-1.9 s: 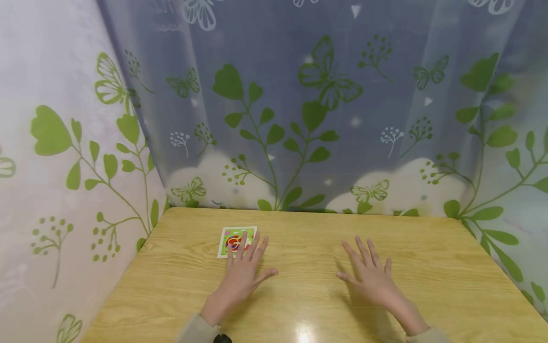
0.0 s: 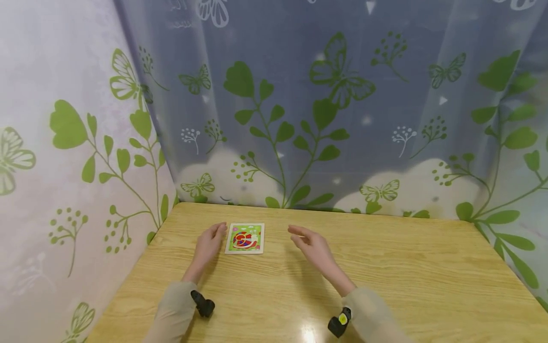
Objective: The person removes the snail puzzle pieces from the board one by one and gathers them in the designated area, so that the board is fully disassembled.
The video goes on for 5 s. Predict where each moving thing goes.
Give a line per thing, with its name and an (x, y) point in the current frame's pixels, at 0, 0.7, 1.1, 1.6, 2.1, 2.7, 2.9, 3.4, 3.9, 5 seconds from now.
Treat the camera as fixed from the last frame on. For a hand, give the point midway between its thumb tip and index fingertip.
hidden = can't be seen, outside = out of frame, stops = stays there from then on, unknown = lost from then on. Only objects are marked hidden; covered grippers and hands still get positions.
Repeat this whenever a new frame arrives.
snail puzzle board: (245, 238) (245, 238) (245, 238) (246, 239) (251, 240) (254, 242) (255, 242) (259, 244) (261, 246) (271, 249)
left hand: (227, 221) (227, 222) (229, 222) (230, 223) (234, 224) (237, 226) (238, 226) (241, 228) (244, 229) (253, 233)
right hand: (290, 228) (280, 226) (275, 229) (274, 230) (275, 231) (278, 232) (279, 232) (282, 233) (285, 235) (294, 239)

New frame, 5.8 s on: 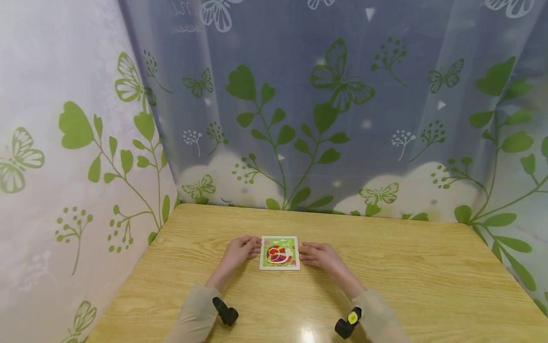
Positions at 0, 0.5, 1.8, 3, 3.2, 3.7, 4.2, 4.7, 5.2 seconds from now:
snail puzzle board: (279, 252) (285, 254) (298, 259) (309, 268) (311, 270) (313, 273) (315, 276) (315, 279) (315, 281)
left hand: (259, 236) (264, 237) (277, 242) (287, 248) (288, 249) (290, 252) (290, 254) stops
right hand: (302, 242) (308, 244) (322, 249) (334, 258) (335, 259) (338, 262) (340, 265) (340, 268) (341, 270)

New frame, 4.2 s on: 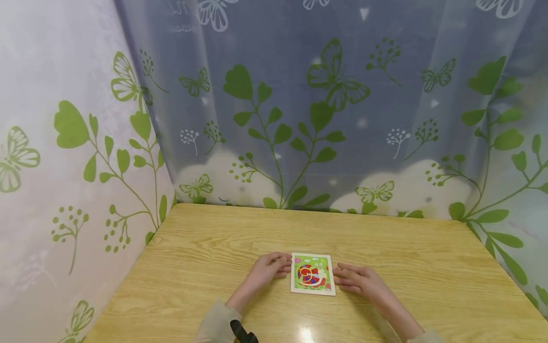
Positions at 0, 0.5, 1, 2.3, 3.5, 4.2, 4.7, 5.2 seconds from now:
left hand: (288, 252) (288, 255) (289, 256) (299, 256) (314, 283) stops
right hand: (337, 262) (338, 265) (338, 267) (337, 252) (326, 253) stops

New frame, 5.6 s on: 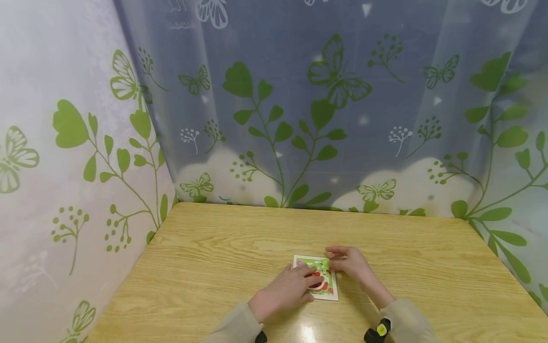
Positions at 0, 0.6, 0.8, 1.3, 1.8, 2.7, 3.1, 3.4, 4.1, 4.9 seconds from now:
green corner puzzle piece: (325, 265) (325, 264) (326, 262) (336, 256) (348, 256) (368, 258) (377, 259) (386, 262) (410, 264) (425, 267)
right hand: (324, 253) (325, 257) (326, 254) (336, 249) (347, 248) (367, 249) (376, 251) (384, 254) (407, 258) (419, 258)

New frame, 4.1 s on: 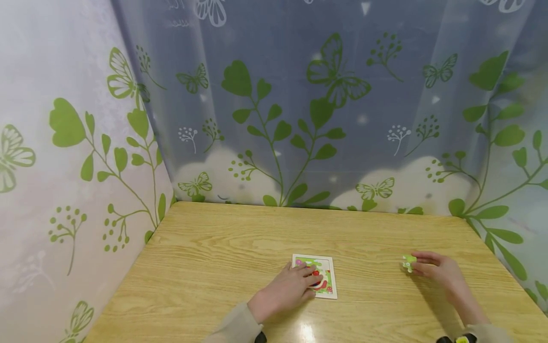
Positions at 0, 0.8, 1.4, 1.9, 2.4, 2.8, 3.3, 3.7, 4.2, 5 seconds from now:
green corner puzzle piece: (408, 262) (423, 265) (425, 267) stops
right hand: (405, 256) (417, 256) (420, 258) (418, 258) (419, 250) (409, 245) (394, 242) (378, 241) (357, 243) (329, 248)

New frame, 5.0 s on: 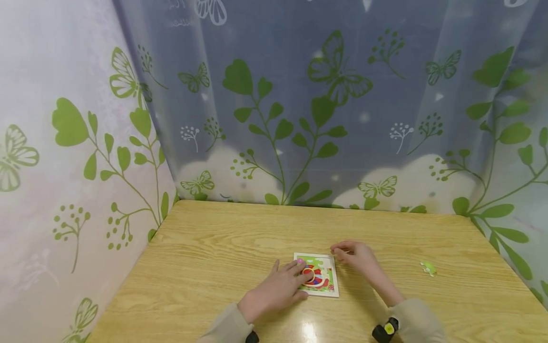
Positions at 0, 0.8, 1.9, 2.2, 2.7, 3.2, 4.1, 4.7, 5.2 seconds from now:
green puzzle piece with red spot: (314, 262) (314, 262) (313, 259) (315, 253) (323, 249) (335, 249) (356, 249) (370, 251) (388, 253)
right hand: (330, 246) (318, 252) (314, 252) (317, 245) (324, 242) (335, 240) (355, 240) (368, 243) (386, 245)

